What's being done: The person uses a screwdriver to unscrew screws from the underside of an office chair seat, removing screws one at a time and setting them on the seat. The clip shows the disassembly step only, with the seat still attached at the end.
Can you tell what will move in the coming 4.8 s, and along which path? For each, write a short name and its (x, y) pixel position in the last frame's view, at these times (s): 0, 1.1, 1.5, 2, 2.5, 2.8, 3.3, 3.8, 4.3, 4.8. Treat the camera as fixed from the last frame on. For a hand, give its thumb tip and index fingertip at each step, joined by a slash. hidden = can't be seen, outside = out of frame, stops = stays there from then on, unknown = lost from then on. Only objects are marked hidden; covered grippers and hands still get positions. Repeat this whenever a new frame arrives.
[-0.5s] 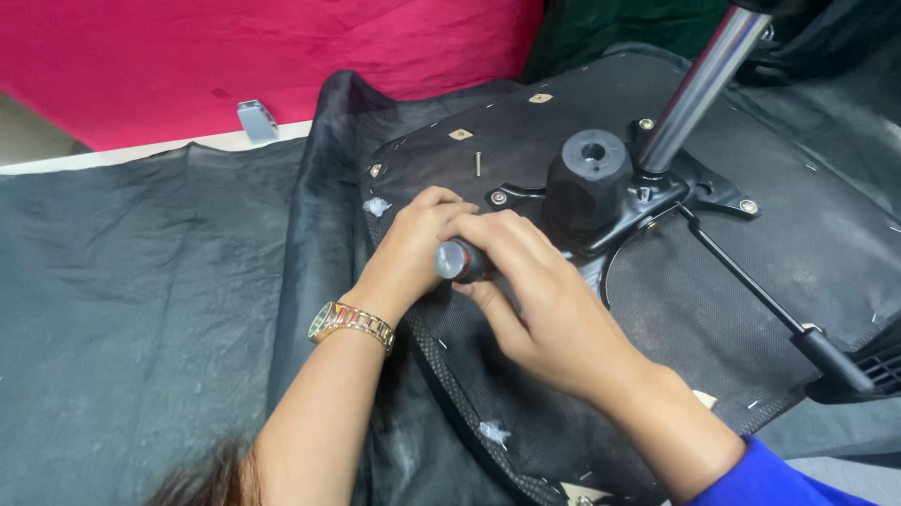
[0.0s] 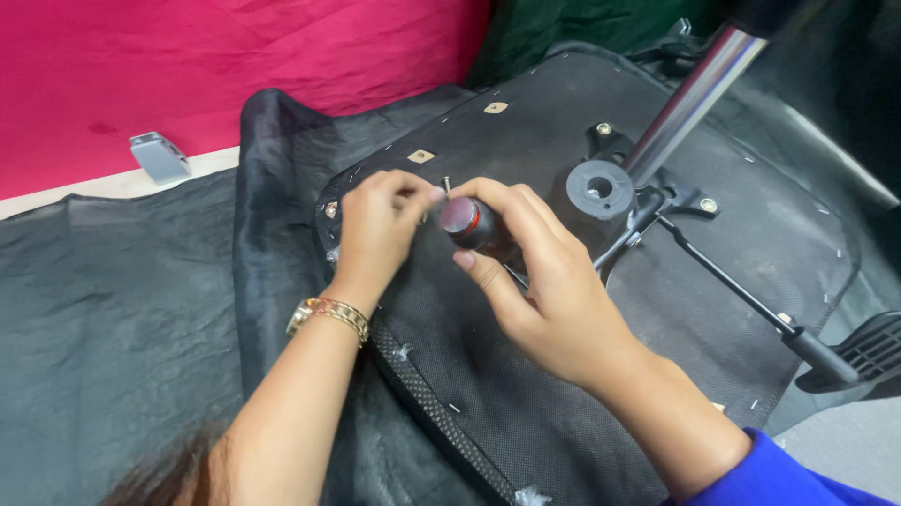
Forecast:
black and red screwdriver: (480, 232) (484, 71) (454, 74) (450, 75) (451, 75) (443, 82) (411, 78) (400, 66) (391, 86) (404, 84)
small metal screw: (424, 216) (395, 143) (399, 150) (400, 155) (401, 155) stops
left hand: (432, 195)/(428, 191) (397, 157)/(396, 153) (402, 160)/(399, 156) (406, 162)/(401, 156) (405, 159)/(403, 154) (406, 158)/(405, 151) (409, 163)/(408, 156) (411, 158)/(395, 158) stops
right hand: (461, 259)/(456, 195) (505, 45)/outside (452, 41)/outside (444, 48)/(472, 2) (446, 47)/(477, 0) (424, 72)/(467, 26) (415, 62)/(418, 8) (393, 46)/(394, 12) (382, 68)/(402, 35) (384, 64)/(405, 28)

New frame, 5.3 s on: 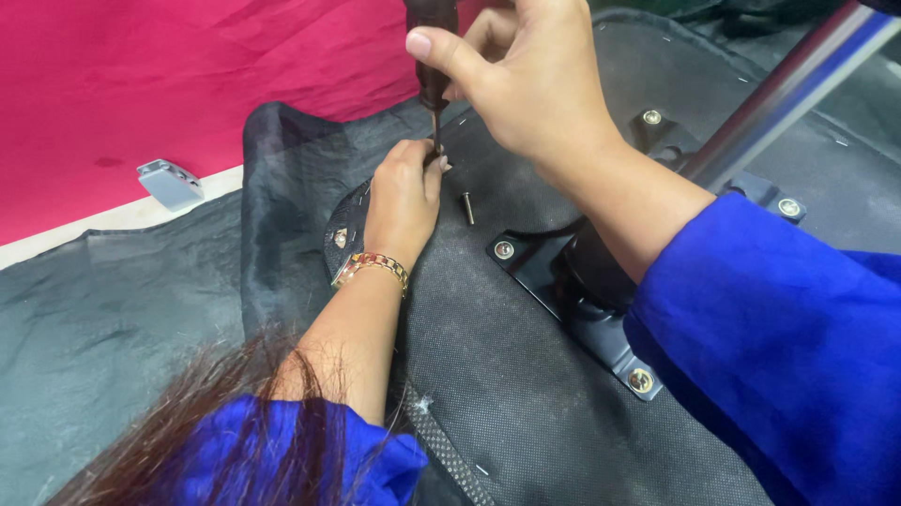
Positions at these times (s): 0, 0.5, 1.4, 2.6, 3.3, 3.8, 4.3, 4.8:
black and red screwdriver: (434, 70) (431, 63) (427, 67) (419, 63) (442, 47) (450, 46) (446, 63) (433, 67)
left hand: (441, 158)/(435, 148) (446, 159)/(433, 150) (447, 160)/(436, 154) (448, 162)/(443, 151) (441, 172)/(435, 150) (427, 183)/(432, 139) (414, 192)/(433, 144) (414, 190)/(432, 146)
right hand: (422, 38)/(453, 18) (419, 27)/(433, 22) (414, 19)/(437, 36) (406, 41)/(411, 5) (441, 17)/outside (452, 28)/outside (422, 64)/outside (432, 80)/outside

